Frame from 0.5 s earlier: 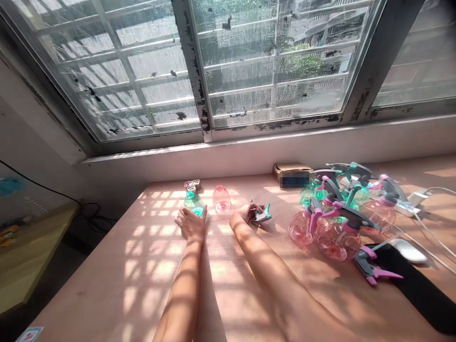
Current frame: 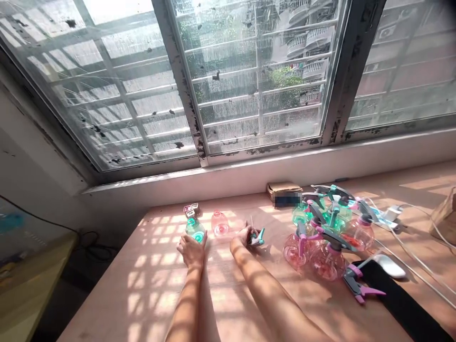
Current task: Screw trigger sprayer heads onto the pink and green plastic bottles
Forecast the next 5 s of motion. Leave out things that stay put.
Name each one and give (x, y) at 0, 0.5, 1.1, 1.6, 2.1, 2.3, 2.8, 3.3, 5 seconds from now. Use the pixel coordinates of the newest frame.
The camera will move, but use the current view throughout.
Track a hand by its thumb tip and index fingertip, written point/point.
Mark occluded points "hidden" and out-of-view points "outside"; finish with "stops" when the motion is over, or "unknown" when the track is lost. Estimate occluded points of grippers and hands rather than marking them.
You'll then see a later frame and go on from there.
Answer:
green plastic bottle: (195, 232) (197, 253) (196, 337) (234, 321) (251, 318) (262, 332) (261, 335) (260, 329) (259, 300)
teal and grey trigger sprayer head: (261, 246) (263, 261) outside outside outside outside outside outside (270, 272)
black smartphone: (400, 306) (400, 306) (400, 306) (400, 306) (400, 306) (400, 306) (400, 306) (400, 306) (398, 290)
left hand: (199, 233)/(192, 229) (201, 255)/(193, 249) (209, 335)/(183, 315) (232, 335)/(219, 306) (241, 335)/(242, 305) outside/(250, 315) outside/(252, 318) outside/(251, 311) (270, 313)/(248, 281)

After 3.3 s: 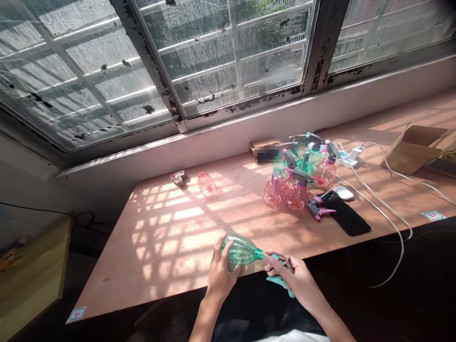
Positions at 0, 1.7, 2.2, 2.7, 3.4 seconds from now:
green plastic bottle: (241, 251) (240, 234) stops
teal and grey trigger sprayer head: (282, 272) (248, 214) stops
black smartphone: (346, 215) (341, 209) (341, 206) (341, 207) (334, 205)
left hand: (234, 261)/(233, 241) (249, 240)/(231, 224) stops
right hand: (268, 255)/(262, 254) (328, 211)/(351, 203) (328, 210)/(344, 204) (331, 210)/(350, 202) (317, 213)/(337, 200)

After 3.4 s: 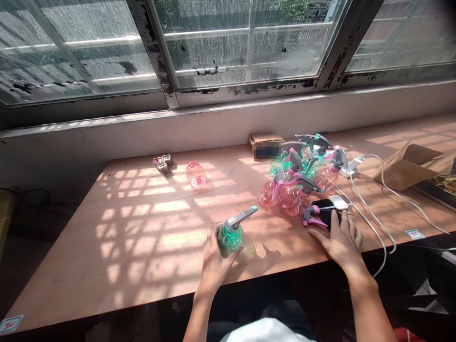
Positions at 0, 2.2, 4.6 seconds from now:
green plastic bottle: (230, 238) (227, 229) (226, 233)
teal and grey trigger sprayer head: (242, 218) (245, 204) (259, 236)
black smartphone: (329, 215) (340, 226) (340, 226)
right hand: (313, 223)/(332, 210) (303, 292)/(322, 257) unknown

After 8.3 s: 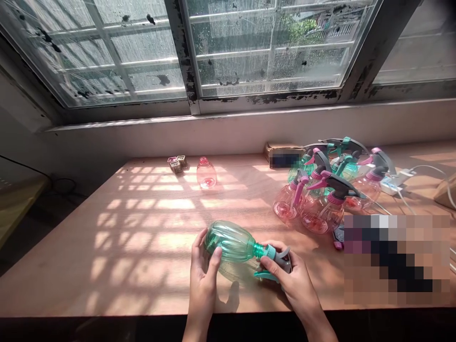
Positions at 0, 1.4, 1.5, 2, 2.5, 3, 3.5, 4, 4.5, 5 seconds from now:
left hand: (215, 245)/(205, 229) (237, 254)/(216, 236) (237, 255)/(216, 235) (226, 252)/(209, 234) (229, 254)/(210, 231) (234, 256)/(215, 232) (233, 256)/(213, 231) (230, 255)/(214, 230) (228, 255)/(211, 229) (229, 254)/(210, 229)

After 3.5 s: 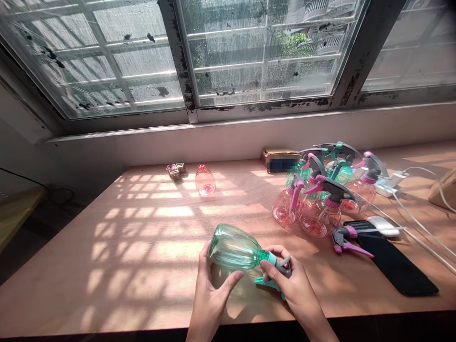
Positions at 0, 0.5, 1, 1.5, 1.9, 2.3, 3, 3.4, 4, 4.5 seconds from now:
right hand: (262, 259)/(262, 256) (265, 257)/(264, 254) (262, 260)/(262, 255) (257, 267)/(259, 258) (258, 267)/(259, 258) (261, 262)/(259, 257) stops

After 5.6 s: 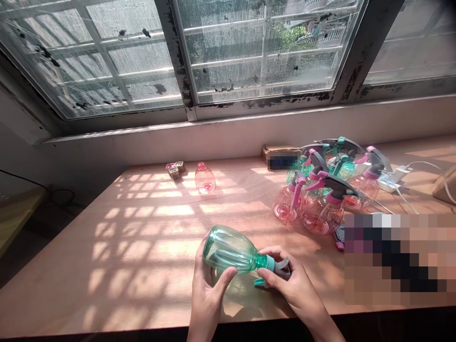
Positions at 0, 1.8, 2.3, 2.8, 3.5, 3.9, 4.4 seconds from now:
green plastic bottle: (231, 250) (241, 247) (242, 246) (242, 250) (241, 246) (234, 250) (236, 250)
teal and grey trigger sprayer head: (277, 271) (288, 271) (288, 271) (288, 274) (284, 271) stops
right hand: (258, 268)/(260, 258) (273, 258)/(271, 257) (274, 260)/(272, 258) (273, 262)/(272, 261) (271, 257)/(269, 258) (263, 267)/(262, 259) (265, 263)/(265, 258)

